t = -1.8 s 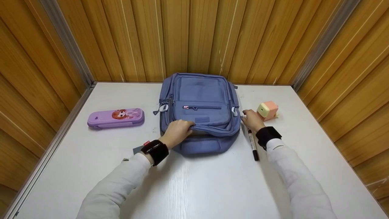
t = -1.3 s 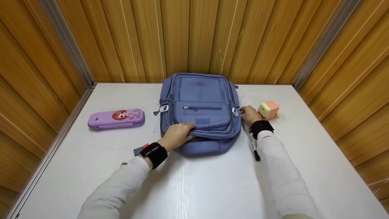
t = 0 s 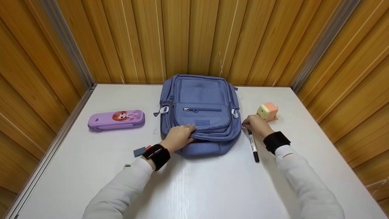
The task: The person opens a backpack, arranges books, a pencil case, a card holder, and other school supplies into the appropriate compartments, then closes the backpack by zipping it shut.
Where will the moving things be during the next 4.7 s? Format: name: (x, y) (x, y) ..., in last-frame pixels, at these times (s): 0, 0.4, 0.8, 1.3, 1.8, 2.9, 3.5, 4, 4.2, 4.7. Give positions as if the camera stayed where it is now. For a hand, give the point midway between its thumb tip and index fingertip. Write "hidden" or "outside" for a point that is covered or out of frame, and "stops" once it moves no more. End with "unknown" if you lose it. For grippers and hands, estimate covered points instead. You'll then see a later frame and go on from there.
right hand: (247, 128) (247, 135) (245, 138) (246, 139) (243, 141) (225, 149) (207, 149) (204, 148) (209, 141) (214, 137)

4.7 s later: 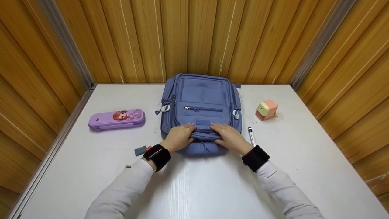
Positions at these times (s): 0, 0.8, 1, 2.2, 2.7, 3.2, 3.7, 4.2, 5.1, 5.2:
left hand: (198, 135) (203, 141) (204, 141) (190, 142) (173, 141) (160, 130) (159, 114) (160, 107) (164, 106) (167, 105)

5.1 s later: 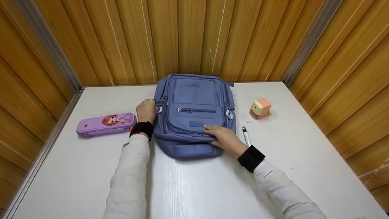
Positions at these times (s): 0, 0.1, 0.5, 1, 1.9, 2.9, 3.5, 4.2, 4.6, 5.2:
left hand: (156, 108) (158, 108) (164, 106) (165, 105) (164, 113) (159, 125) (161, 128) (158, 128) (158, 126) (161, 127)

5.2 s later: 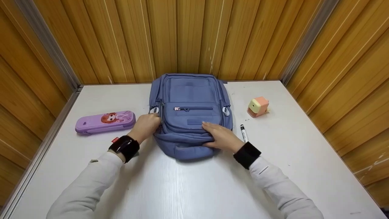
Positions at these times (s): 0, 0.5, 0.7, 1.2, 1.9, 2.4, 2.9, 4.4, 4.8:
left hand: (160, 125) (164, 133) (169, 134) (180, 138) (198, 141) (191, 132) (189, 135) stops

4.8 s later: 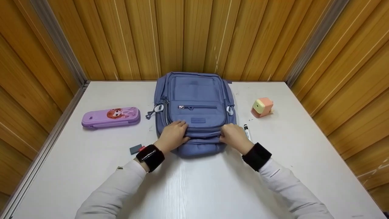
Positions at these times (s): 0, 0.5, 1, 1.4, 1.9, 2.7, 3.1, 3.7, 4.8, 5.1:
right hand: (228, 140) (237, 133) (236, 121) (236, 117) (238, 117) (237, 118) (236, 119) (234, 118) (238, 119) (236, 124)

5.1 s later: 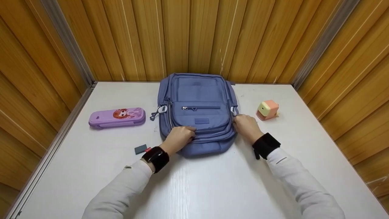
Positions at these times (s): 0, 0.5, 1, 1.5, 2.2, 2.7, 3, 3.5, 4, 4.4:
left hand: (197, 139) (199, 139) (198, 139) (198, 139) (198, 139) (198, 139) (198, 139) (197, 135) (179, 126) unknown
right hand: (240, 126) (240, 118) (239, 105) (238, 103) (223, 112) (211, 133) (211, 134) (213, 131) (213, 125) unknown

